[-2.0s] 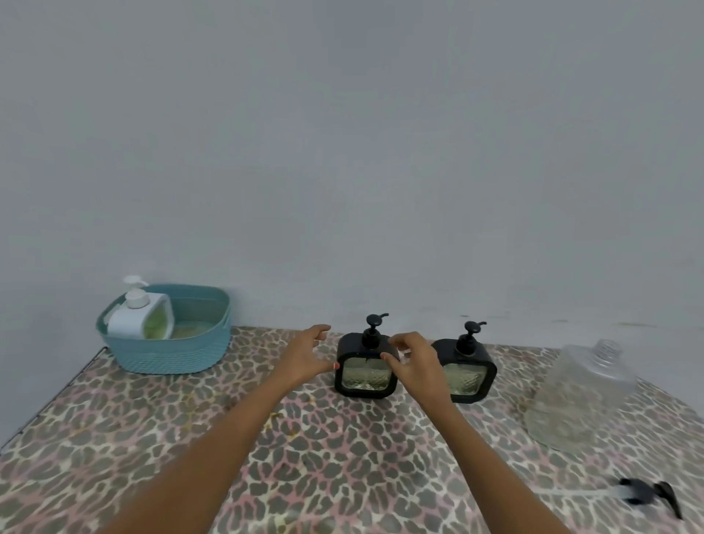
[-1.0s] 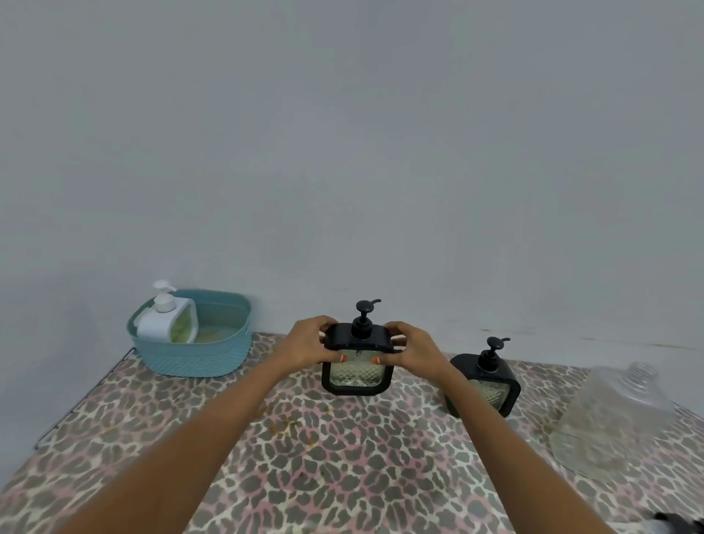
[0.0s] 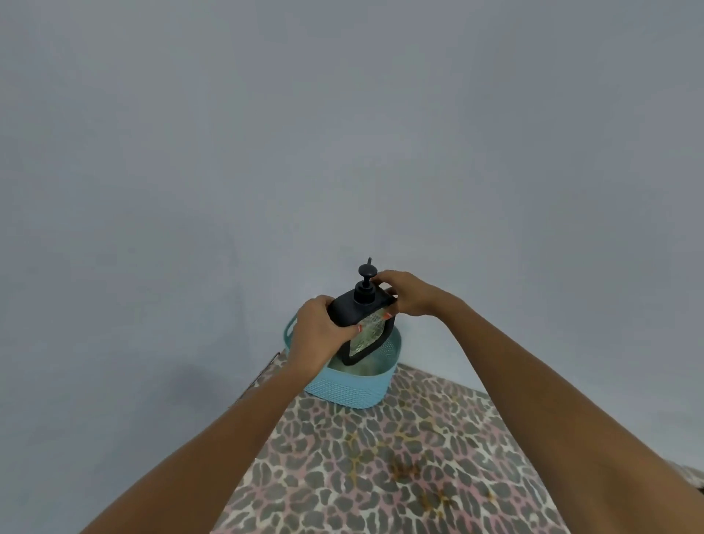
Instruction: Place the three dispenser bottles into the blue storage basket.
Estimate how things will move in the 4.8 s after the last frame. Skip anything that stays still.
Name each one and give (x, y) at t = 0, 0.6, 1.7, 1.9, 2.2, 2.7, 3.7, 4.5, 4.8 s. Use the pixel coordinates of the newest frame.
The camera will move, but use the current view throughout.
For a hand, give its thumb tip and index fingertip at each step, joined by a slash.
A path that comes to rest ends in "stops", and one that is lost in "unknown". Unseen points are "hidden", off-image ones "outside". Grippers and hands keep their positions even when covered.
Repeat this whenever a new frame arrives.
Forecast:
black square pump dispenser: (363, 324) (350, 338) (335, 341) stops
black square pump dispenser: outside outside outside outside outside outside (582, 434) (384, 321) (376, 330)
left hand: (359, 326)/(344, 309) (350, 350)/(327, 328) (414, 374)/(406, 356) (488, 412)/(478, 392) (631, 495)/(608, 455) outside (569, 430)/(553, 390) (390, 330)/(366, 313) (390, 345)/(358, 325)
right hand: (387, 315)/(371, 283) (364, 336)/(349, 318) (470, 374)/(460, 363) (554, 422)/(542, 410) outside outside (599, 434)/(595, 388) (407, 311)/(387, 283) (393, 317)/(375, 302)

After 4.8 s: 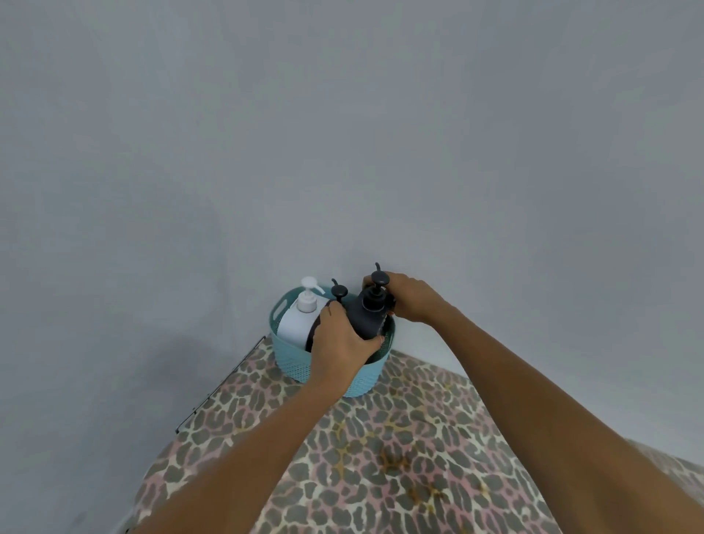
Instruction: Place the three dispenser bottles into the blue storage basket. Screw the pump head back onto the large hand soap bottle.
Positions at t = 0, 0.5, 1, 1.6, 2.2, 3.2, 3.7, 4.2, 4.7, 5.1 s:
black square pump dispenser: (370, 316) (362, 329) (355, 334) stops
left hand: (384, 332)/(350, 309) (373, 344)/(342, 324) (363, 348)/(341, 330) (555, 424)/(535, 399) outside outside outside/(646, 479) outside/(700, 523) outside/(684, 504) outside/(683, 516)
right hand: (388, 301)/(369, 285) (368, 312)/(357, 302) (378, 331)/(361, 313) (602, 438)/(583, 425) outside outside outside outside outside outside

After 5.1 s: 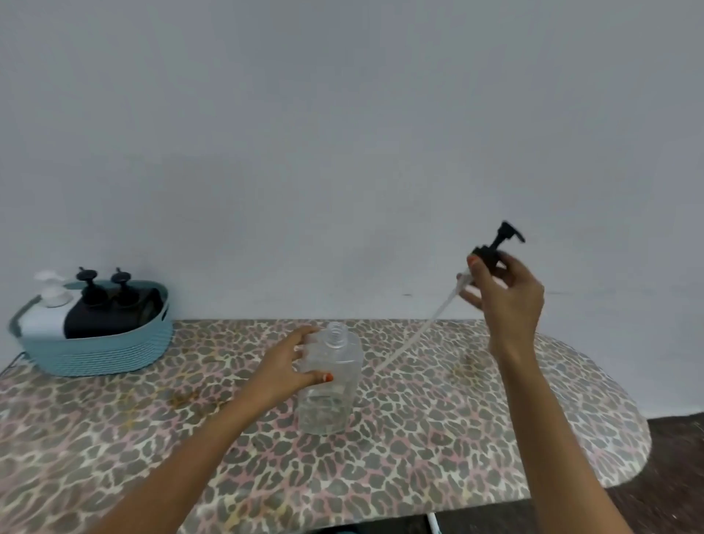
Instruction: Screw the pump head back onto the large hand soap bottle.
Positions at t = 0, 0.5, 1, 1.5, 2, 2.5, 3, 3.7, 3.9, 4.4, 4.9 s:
black pump head with tube: (485, 259) (403, 196) (336, 309) (333, 327) stops
left hand: (333, 377)/(324, 329) (334, 374)/(318, 327) (331, 371)/(315, 324) stops
right hand: (470, 258)/(483, 250) (384, 196)/(403, 175) (321, 319)/(330, 291) (309, 336)/(336, 318) (325, 337)/(330, 308) (318, 335)/(325, 307) (312, 333)/(337, 319) (312, 331)/(338, 317) (320, 336)/(327, 303) (314, 336)/(328, 302) (309, 329)/(334, 317)

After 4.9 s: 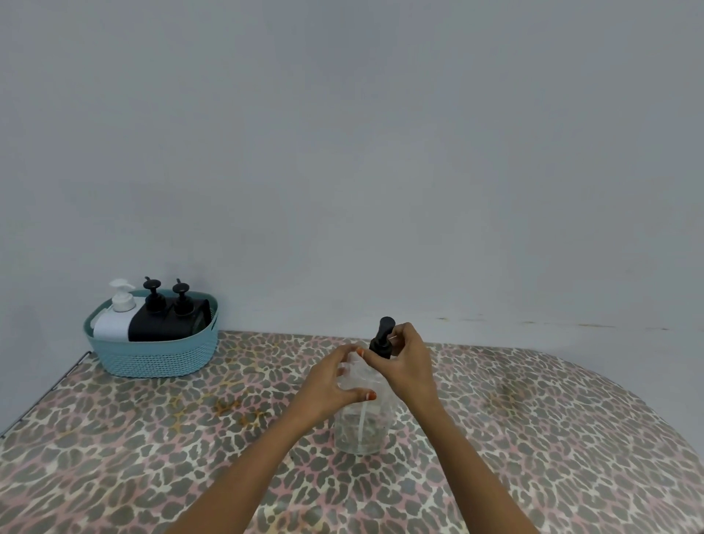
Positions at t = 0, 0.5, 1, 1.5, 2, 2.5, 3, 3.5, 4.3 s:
large clear soap bottle: (365, 405) (366, 406) (365, 404) (369, 408) (365, 399) (408, 380) (473, 344) (479, 329) (477, 338)
black pump head with tube: (381, 347) (378, 347) (379, 343) (379, 351) (375, 346) (414, 327) (482, 300) (487, 291) (488, 297)
left hand: (377, 389)/(360, 343) (376, 390)/(359, 342) (376, 385)/(357, 339) (368, 414)/(352, 361) (366, 439)/(355, 399) (406, 419)/(393, 381) (470, 379)/(458, 350) (470, 357)/(462, 335) (465, 363)/(449, 335)
right hand: (359, 348)/(382, 338) (369, 359)/(369, 341) (364, 349)/(370, 332) (377, 401)/(394, 371) (353, 444)/(372, 403) (399, 420)/(413, 393) (467, 383)/(475, 360) (478, 361)/(487, 339) (469, 369)/(475, 360)

